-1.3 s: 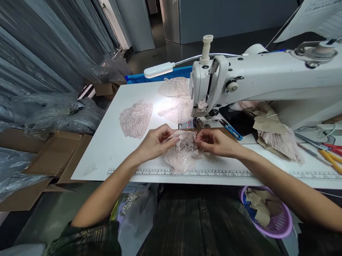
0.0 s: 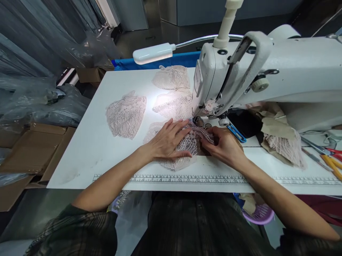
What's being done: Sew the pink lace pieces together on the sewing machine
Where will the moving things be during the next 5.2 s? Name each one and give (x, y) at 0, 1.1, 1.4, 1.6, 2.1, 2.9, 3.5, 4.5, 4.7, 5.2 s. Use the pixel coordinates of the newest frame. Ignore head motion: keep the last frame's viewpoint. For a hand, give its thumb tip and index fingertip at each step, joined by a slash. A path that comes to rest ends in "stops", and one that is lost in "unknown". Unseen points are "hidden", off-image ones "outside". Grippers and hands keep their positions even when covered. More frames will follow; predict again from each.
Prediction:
left hand: (193, 160)/(192, 131) (188, 146)/(191, 145) (189, 146)/(192, 145) (189, 146)/(191, 146) (188, 145)/(191, 139) (186, 143)/(192, 134) (188, 156)/(192, 150) (192, 157)/(193, 150) (192, 144)/(193, 134) (189, 143)/(189, 132)
right hand: (203, 140)/(205, 136) (199, 137)/(190, 129) (199, 137)/(190, 128) (202, 139)/(191, 131) (203, 144)/(191, 141) (203, 144)/(192, 141) (203, 138)/(192, 131) (201, 144)/(191, 141) stops

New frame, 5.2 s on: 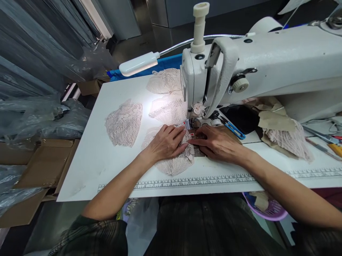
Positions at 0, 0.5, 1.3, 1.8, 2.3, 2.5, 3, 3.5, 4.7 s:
pink lace piece: (171, 149) (171, 148) (173, 144) (171, 143) (171, 143) (172, 143) (172, 142) (172, 141) (171, 137)
left hand: (187, 145)/(186, 134) (188, 142)/(188, 132) (187, 139)/(190, 131) (188, 141)/(190, 131) (188, 140)/(192, 131) (189, 141)/(191, 131) (190, 140)/(190, 135) (190, 138)/(190, 132) (192, 149)/(191, 145)
right hand: (199, 146)/(189, 144) (199, 146)/(189, 144) (199, 144)/(190, 143) (199, 143)/(190, 142) (200, 143)/(190, 141) (200, 143)/(189, 141) (200, 143)/(190, 141) (199, 139)/(190, 136) (208, 131)/(203, 133)

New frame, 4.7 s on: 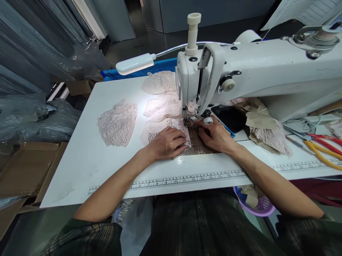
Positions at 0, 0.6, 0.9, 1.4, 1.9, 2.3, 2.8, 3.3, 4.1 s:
pink lace piece: (166, 137) (168, 135) (166, 135) (167, 136) (166, 134) (166, 132) (165, 130) (163, 127) (160, 119)
left hand: (187, 147)/(185, 144) (186, 141)/(186, 143) (186, 144)/(186, 144) (187, 149)/(187, 147) (187, 151)/(186, 147) (187, 150)/(187, 143) (186, 146)/(186, 138) (184, 142)/(185, 132) (183, 137)/(184, 126)
right hand: (201, 130)/(197, 132) (196, 133)/(188, 128) (195, 137)/(186, 131) (195, 137)/(186, 130) (196, 139)/(186, 135) (194, 138)/(186, 132) (193, 137)/(186, 129) (194, 137)/(186, 130) (198, 122)/(196, 130)

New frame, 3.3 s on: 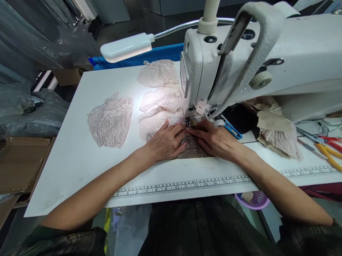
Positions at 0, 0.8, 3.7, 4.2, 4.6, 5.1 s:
pink lace piece: (163, 127) (159, 118) (166, 112) stops
pink lace piece: hidden hidden (172, 179) (171, 181) (193, 217) (181, 184)
left hand: (186, 144)/(187, 132) (185, 138)/(186, 126) (172, 154)/(168, 145) (172, 154)/(170, 153) (199, 195)/(202, 191) (168, 161)/(169, 153)
right hand: (197, 138)/(188, 130) (204, 123)/(199, 130) unknown

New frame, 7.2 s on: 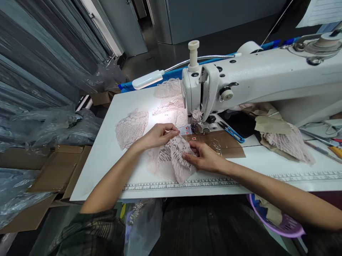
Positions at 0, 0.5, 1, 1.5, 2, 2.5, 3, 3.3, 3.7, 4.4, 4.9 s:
pink lace piece: (173, 158) (175, 149) (175, 151) (175, 149) (176, 147) (175, 149) (174, 149) stops
left hand: (180, 134)/(179, 138) (186, 168)/(184, 160) (190, 161)/(190, 160) (188, 163)/(190, 158) (184, 154)/(190, 152) (189, 163)/(192, 158) (191, 166)/(191, 162) (192, 167)/(192, 163) (193, 165)/(193, 162) (193, 163)/(189, 143) (192, 161)/(189, 145)
right hand: (182, 157)/(185, 155) (208, 152)/(205, 154) (198, 142)/(192, 136) (200, 143)/(190, 135) (206, 151)/(197, 155) (206, 154)/(195, 158) (202, 145)/(190, 142) (200, 146)/(189, 143) (206, 144)/(192, 142) (203, 152)/(191, 153) (203, 153)/(191, 153)

